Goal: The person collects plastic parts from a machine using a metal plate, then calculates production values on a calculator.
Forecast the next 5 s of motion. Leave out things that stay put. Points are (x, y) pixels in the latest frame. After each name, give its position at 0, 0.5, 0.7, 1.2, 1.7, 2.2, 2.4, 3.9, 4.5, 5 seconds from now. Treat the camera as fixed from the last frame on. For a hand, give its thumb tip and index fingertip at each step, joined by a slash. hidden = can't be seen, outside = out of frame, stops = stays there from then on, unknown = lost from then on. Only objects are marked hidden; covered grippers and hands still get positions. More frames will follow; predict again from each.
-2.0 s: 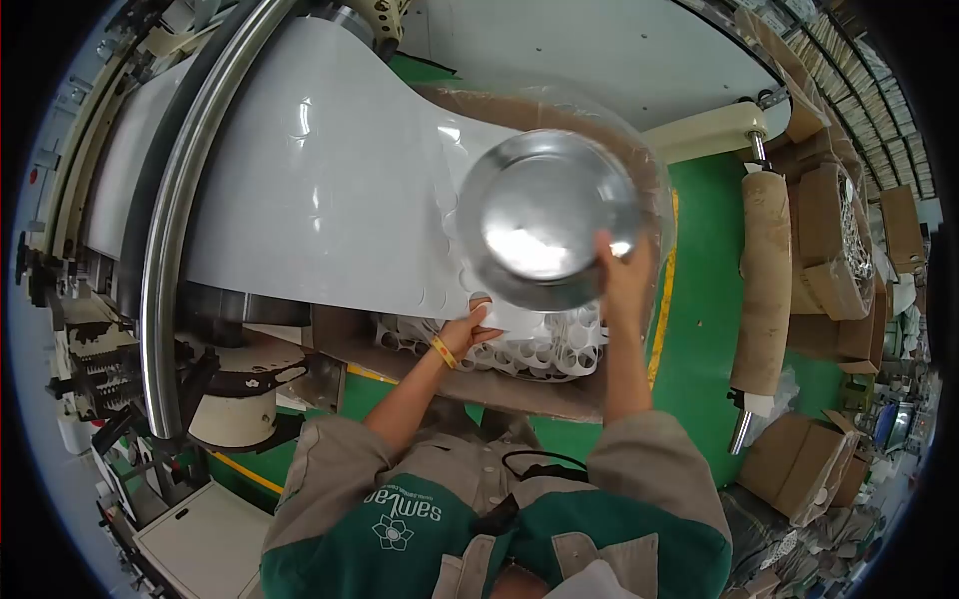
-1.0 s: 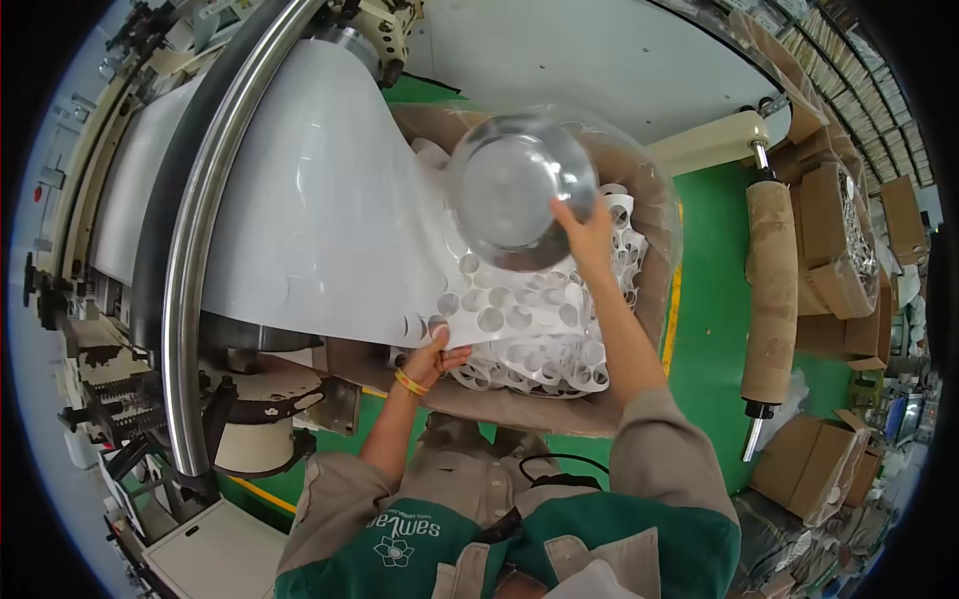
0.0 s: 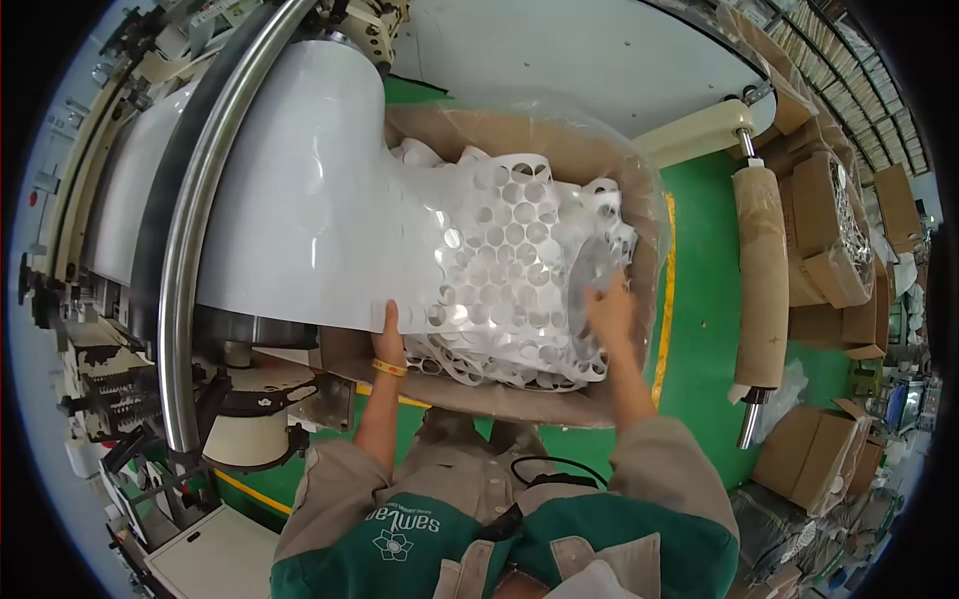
round metal plate: (596, 294) (687, 281) (642, 226) (563, 247) (608, 259) (560, 203) (503, 236) (620, 237) (536, 207) (580, 196)
white die-cut plastic sheet: (330, 210) (363, 218) (349, 212) (327, 203) (342, 206) (347, 194) (335, 200) (378, 215) (351, 214) (336, 210)
left hand: (391, 304)/(390, 295) (520, 318)/(537, 311) (502, 316)/(521, 315) (419, 298)/(430, 294) (450, 316)/(460, 312) (395, 296)/(402, 296) (395, 300)/(405, 301) (455, 308)/(471, 303) (416, 297)/(429, 292) (417, 310)/(427, 307)
right hand: (592, 290)/(608, 280) (704, 283)/(723, 264) (691, 262)/(709, 246) (583, 239)/(599, 225) (613, 245)/(639, 221) (583, 187)/(597, 180) (540, 212)/(565, 208) (642, 231)/(663, 218) (575, 203)/(592, 190) (587, 195)/(610, 180)

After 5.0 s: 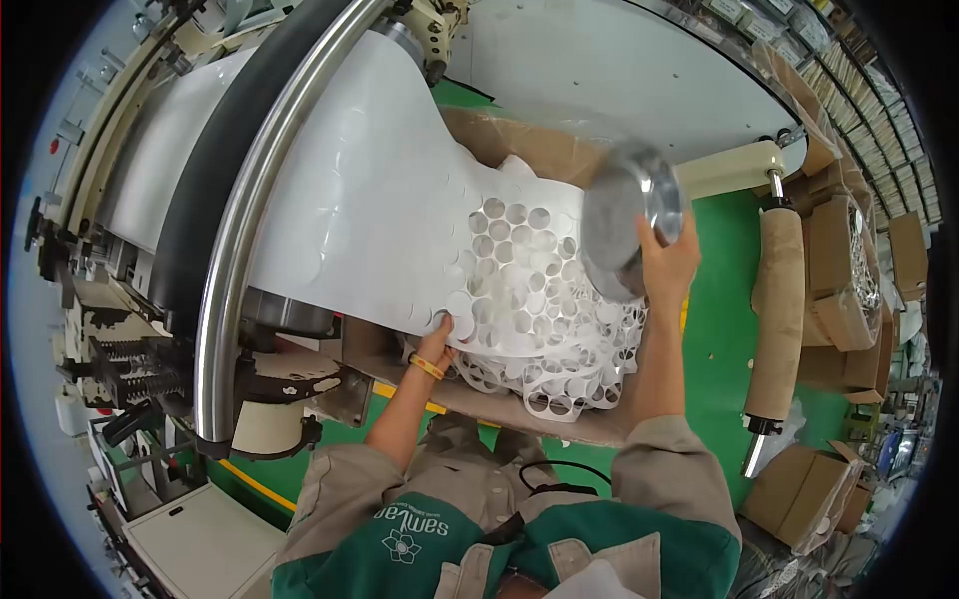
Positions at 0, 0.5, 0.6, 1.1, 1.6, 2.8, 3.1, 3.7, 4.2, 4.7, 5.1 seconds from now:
round metal plate: (629, 220) (648, 221) (655, 194) (661, 241) (674, 311) (651, 310) (567, 333) (701, 250) (640, 225) (635, 248) (604, 341)
white die-cut plastic sheet: (375, 202) (375, 198) (375, 196) (380, 209) (437, 217) (453, 197) (429, 191) (467, 210) (394, 194) stops
left hand: (445, 313)/(455, 311) (452, 321)/(460, 320) (452, 323)/(459, 323) (425, 310)/(424, 307) (473, 304)/(468, 296) (472, 302)/(474, 295) (470, 294)/(472, 283) (520, 330)/(531, 327) (498, 344)/(506, 338) (483, 361)/(480, 345) (471, 339)/(467, 335)
right hand: (636, 220)/(658, 208) (653, 211)/(678, 202) (669, 192)/(687, 187) (668, 252)/(694, 240) (664, 336)/(682, 319) (643, 329)/(664, 313) (589, 319)/(617, 314) (730, 277)/(741, 265) (665, 224)/(684, 214) (666, 223)/(684, 215) (614, 314)/(635, 288)

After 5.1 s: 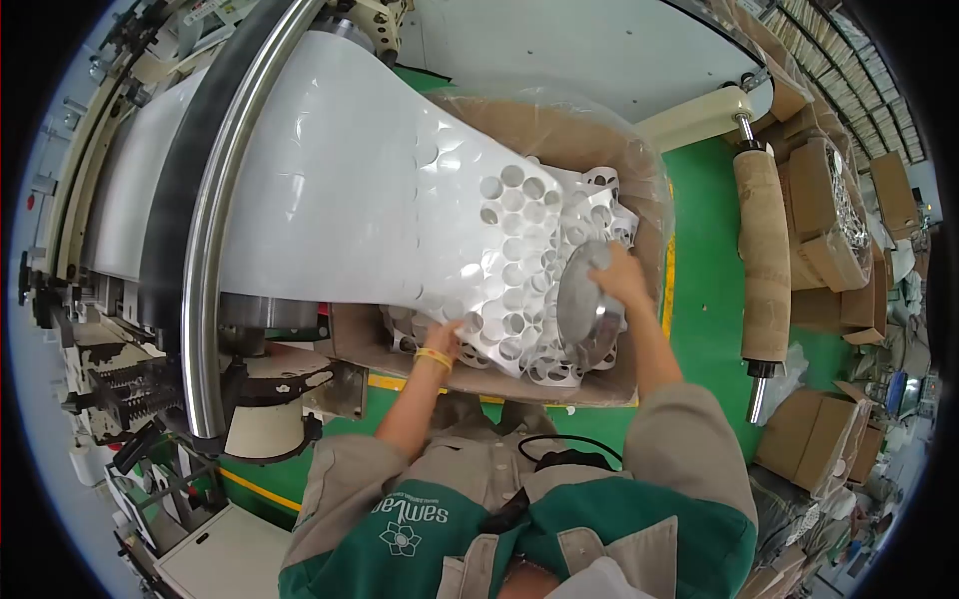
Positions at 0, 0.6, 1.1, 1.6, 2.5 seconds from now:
round metal plate: (589, 301) (588, 329) (574, 292) (556, 337) (364, 552)
white die-cut plastic sheet: (360, 187) (380, 205) (372, 272) (357, 357) (312, 533)
left hand: (458, 317)/(454, 313) (422, 300)/(387, 298) (462, 318)/(462, 312) (486, 360)/(473, 338) (330, 530)/(330, 524)
right hand: (595, 272)/(613, 245) (603, 302)/(629, 276) (572, 268)/(601, 238) (572, 327)/(609, 303) (387, 569)/(382, 566)

